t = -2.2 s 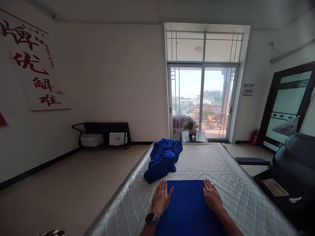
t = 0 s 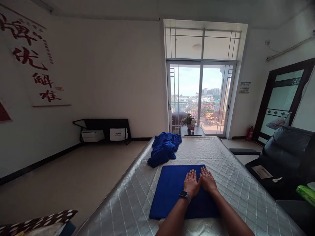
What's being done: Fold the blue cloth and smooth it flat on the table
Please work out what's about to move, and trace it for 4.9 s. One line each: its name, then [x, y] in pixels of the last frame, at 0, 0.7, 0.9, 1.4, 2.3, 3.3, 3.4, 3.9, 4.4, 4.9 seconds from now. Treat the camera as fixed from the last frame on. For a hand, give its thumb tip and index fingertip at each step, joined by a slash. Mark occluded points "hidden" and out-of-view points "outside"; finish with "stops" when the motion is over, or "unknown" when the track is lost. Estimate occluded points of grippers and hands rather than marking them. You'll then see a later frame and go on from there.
left hand: [199, 178]/[195, 171] [171, 178]/[164, 173] [170, 178]/[164, 172] [205, 186]/[200, 178] [170, 183]/[164, 176] [184, 188]/[180, 179] [176, 188]/[171, 179] [171, 189]/[165, 179] unknown
right hand: [201, 176]/[202, 169] [203, 178]/[203, 171] [204, 185]/[205, 177] [204, 186]/[205, 177] [203, 188]/[203, 179] [203, 189]/[203, 180] [203, 189]/[203, 180] [203, 189]/[204, 180] [200, 180]/[202, 173] [201, 181]/[202, 174]

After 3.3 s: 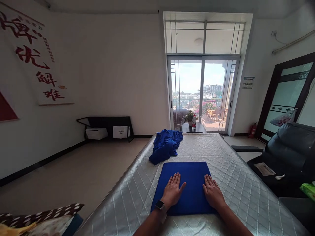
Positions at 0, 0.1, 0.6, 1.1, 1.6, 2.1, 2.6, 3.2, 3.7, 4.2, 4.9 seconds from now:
left hand: [185, 184]/[181, 175] [177, 184]/[172, 175] [172, 185]/[166, 176] unknown
right hand: [204, 186]/[205, 176] [205, 186]/[205, 177] [204, 186]/[205, 177] [201, 177]/[203, 170] [202, 177]/[204, 171] stops

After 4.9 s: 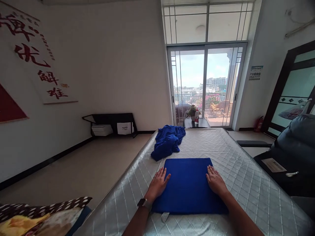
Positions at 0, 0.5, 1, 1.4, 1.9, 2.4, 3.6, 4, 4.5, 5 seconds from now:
left hand: [170, 177]/[167, 169] [170, 176]/[166, 169] [186, 180]/[186, 172] [207, 165]/[207, 159] [182, 163]/[178, 158] [177, 163]/[172, 158] [203, 170]/[200, 162] [200, 167]/[195, 161] [175, 166]/[168, 160] [175, 166]/[168, 160]
right hand: [207, 175]/[208, 168] [209, 173]/[209, 165] [203, 164]/[204, 158] [206, 167]/[204, 160] stops

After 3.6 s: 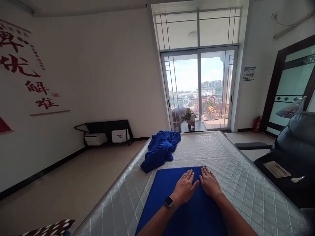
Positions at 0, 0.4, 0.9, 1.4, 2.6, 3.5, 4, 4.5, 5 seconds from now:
left hand: [197, 181]/[194, 172] [194, 178]/[190, 170] [166, 178]/[160, 171] [166, 178]/[159, 171] [186, 175]/[181, 168] [167, 174]/[163, 169] [167, 174]/[163, 168] [168, 175]/[162, 168] [192, 183]/[189, 173]

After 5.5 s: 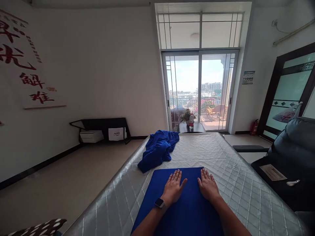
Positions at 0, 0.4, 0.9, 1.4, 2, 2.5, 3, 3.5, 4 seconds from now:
left hand: [185, 181]/[181, 172] [162, 183]/[159, 175] [162, 183]/[158, 174] [168, 183]/[163, 172] [201, 191]/[198, 179] [160, 193]/[156, 182] unknown
right hand: [199, 179]/[202, 171] [198, 180]/[201, 171] [200, 184]/[202, 174] [200, 190]/[203, 178] [202, 191]/[202, 180] [201, 190]/[203, 179] [199, 198]/[201, 185] [202, 202]/[205, 189] [204, 203]/[205, 190]

